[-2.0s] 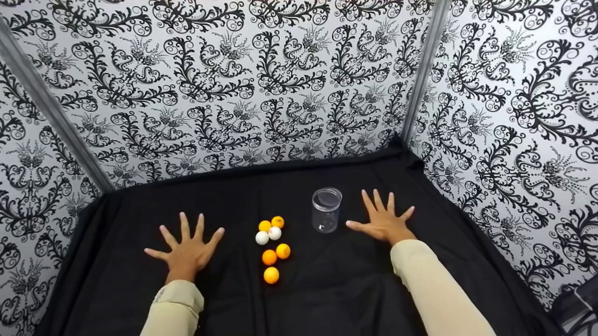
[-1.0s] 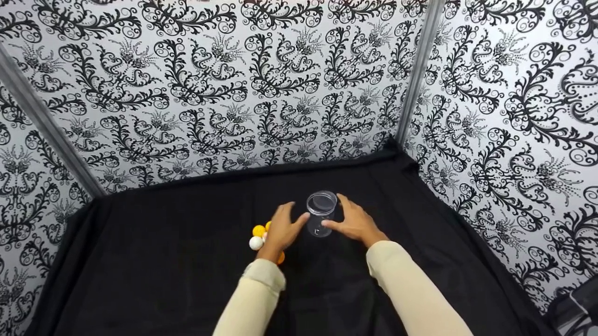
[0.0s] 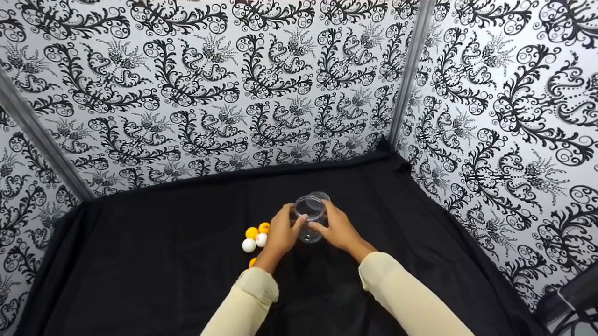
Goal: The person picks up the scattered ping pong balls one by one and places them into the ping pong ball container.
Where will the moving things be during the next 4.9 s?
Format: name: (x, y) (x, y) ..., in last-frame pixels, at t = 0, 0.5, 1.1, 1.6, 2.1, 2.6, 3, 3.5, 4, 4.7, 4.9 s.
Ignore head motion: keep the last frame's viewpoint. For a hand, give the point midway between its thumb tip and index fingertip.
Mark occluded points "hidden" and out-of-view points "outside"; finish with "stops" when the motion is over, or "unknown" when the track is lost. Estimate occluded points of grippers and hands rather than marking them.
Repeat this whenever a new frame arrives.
clear plastic container: (309, 219) (306, 236) (306, 259) stops
orange ping pong ball: (257, 283) (257, 283) (257, 283) (257, 283) (257, 283) (257, 283) (259, 284) (261, 284) (262, 284) (264, 278) (265, 272)
left hand: (303, 213) (299, 230) (300, 255) (301, 258) (289, 264) (273, 275) (268, 283) (270, 286) (269, 287) (271, 279) (272, 274)
right hand: (317, 214) (312, 231) (313, 255) stops

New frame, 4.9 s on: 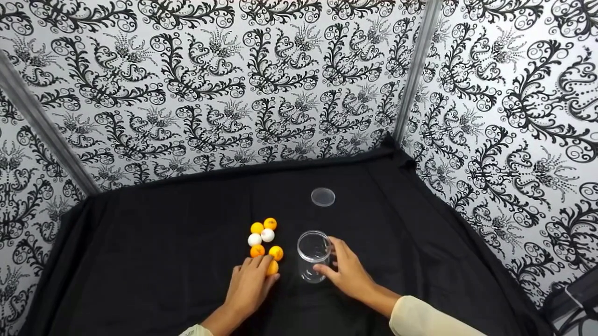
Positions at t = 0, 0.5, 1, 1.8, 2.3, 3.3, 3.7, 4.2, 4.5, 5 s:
orange ping pong ball: (271, 267) (278, 251) (295, 245) (313, 243) (314, 246) (314, 246) (310, 269) stops
left hand: (278, 269) (284, 253) (301, 245) (320, 244) (320, 247) (320, 247) (320, 247) (319, 247) (314, 244) (297, 237)

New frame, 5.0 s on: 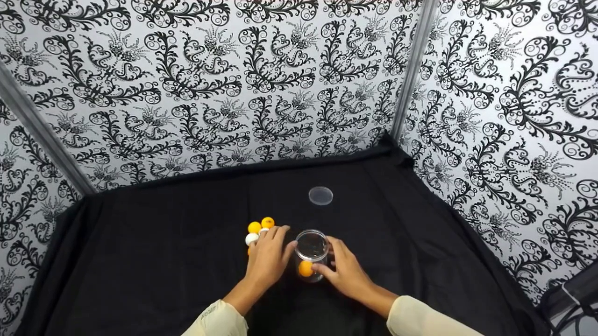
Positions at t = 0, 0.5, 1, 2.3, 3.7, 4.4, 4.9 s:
orange ping pong ball: (272, 252) (272, 252) (272, 252) (275, 252) (282, 246) (283, 233) (299, 235)
left hand: (295, 237) (283, 240) (278, 246) (281, 253) (289, 246) (291, 232) (308, 234)

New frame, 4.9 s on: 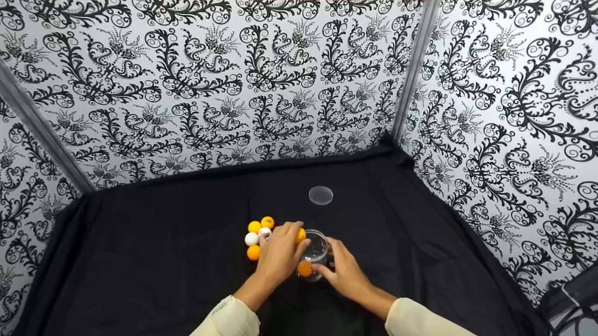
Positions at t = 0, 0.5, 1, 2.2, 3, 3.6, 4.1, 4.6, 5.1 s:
orange ping pong ball: (299, 235) (309, 238) (313, 240) (307, 254) stops
left hand: (308, 234) (318, 238) (321, 239) (321, 240) (313, 235) (280, 233) (270, 246) (269, 251) (269, 254)

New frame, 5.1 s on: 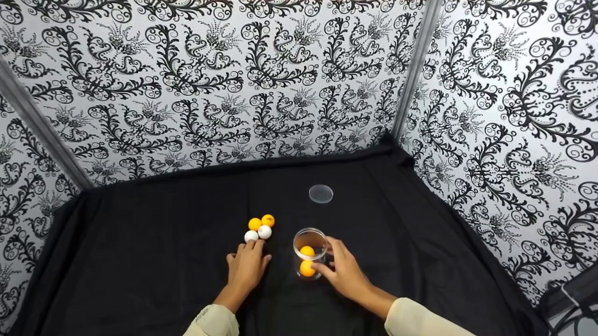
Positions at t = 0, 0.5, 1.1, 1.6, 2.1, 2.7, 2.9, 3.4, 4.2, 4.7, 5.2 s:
left hand: (269, 252) (268, 253) (267, 255) (273, 248) (294, 232) (317, 238) (318, 239) (319, 241) (319, 240) (311, 231) (283, 225)

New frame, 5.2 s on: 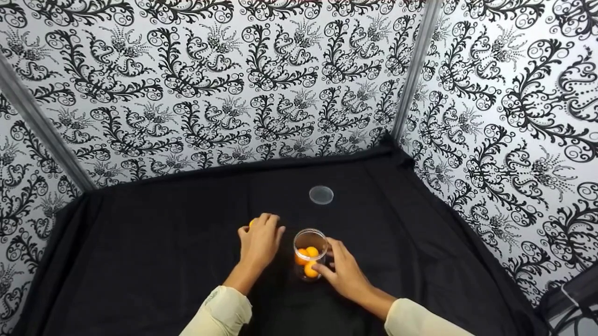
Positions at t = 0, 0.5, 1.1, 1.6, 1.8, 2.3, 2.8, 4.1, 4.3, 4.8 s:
white ping pong ball: hidden hidden (254, 238) (255, 240) (255, 240) (257, 238) (268, 232) (305, 231) (310, 234) (313, 239)
left hand: (283, 225) (263, 231) (257, 237) (258, 241) (258, 240) (260, 240) (270, 233) (309, 232) (313, 234) (316, 240)

